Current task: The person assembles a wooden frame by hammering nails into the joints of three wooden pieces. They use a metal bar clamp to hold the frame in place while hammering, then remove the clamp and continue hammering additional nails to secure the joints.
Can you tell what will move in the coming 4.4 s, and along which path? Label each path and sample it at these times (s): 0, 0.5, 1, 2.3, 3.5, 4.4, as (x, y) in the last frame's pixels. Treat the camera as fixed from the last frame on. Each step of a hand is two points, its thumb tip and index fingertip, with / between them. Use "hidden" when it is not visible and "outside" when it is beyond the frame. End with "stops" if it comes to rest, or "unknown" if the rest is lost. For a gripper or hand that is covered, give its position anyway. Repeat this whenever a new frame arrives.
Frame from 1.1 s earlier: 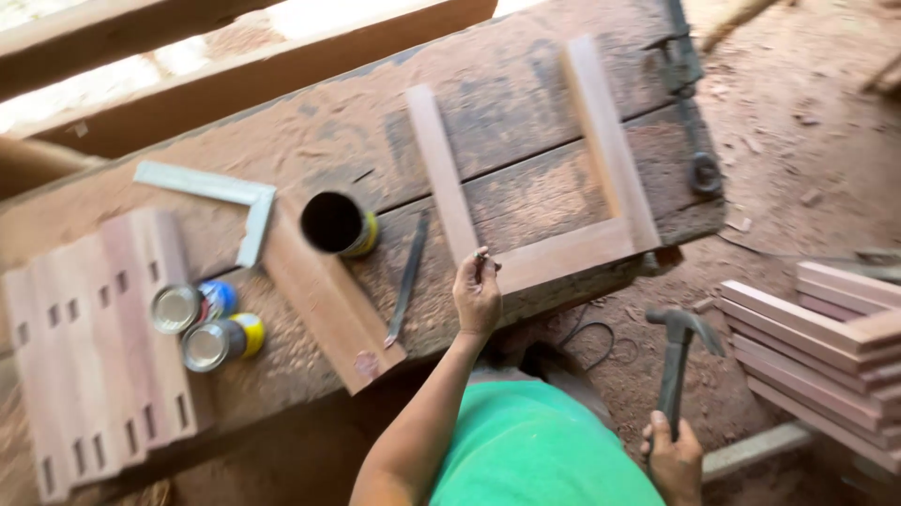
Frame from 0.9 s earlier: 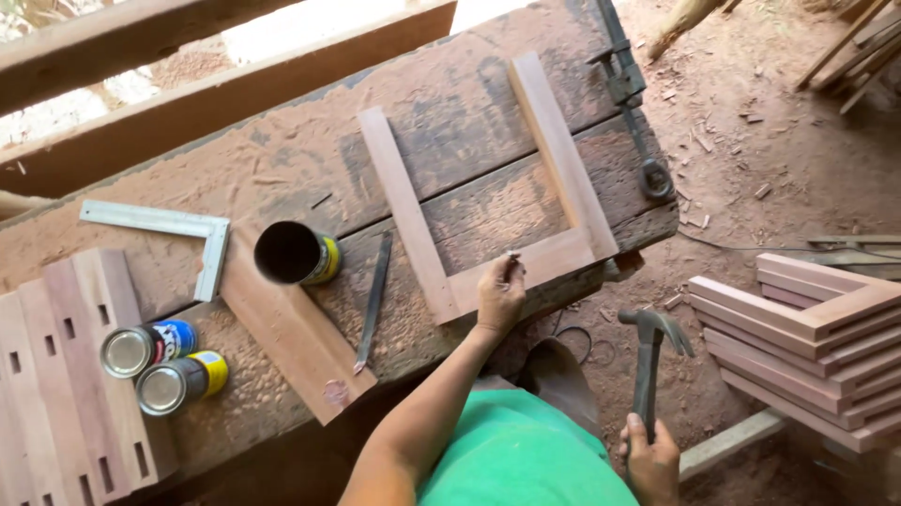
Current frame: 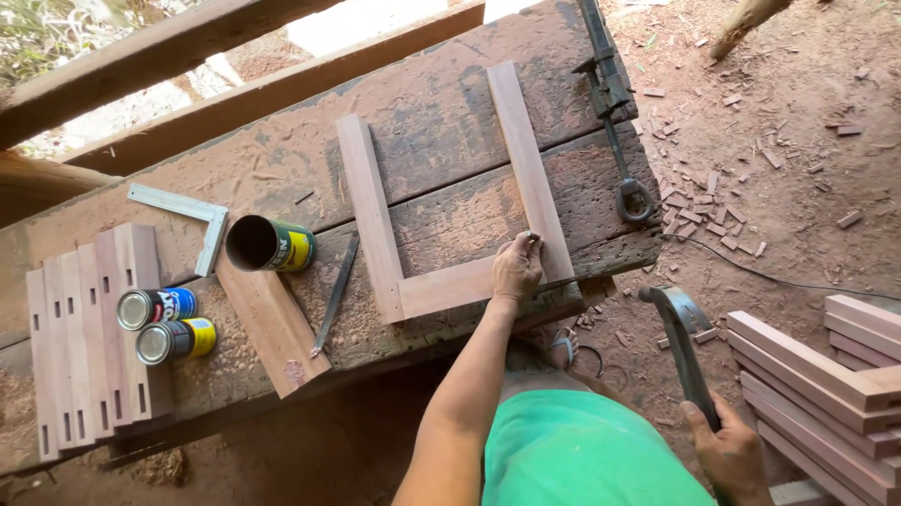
claw hammer with dark handle: (686, 351) (671, 341) (647, 272) (704, 351) (676, 343) (661, 310)
left hand: (537, 244)/(535, 241) (539, 244)/(538, 241) (541, 248)/(544, 242) (543, 276)/(544, 270) stops
right hand: (687, 412)/(698, 393) (683, 399)/(686, 379) (650, 350)/(655, 330) (704, 421)/(703, 407) (686, 411)/(693, 385) (671, 388)/(670, 363)

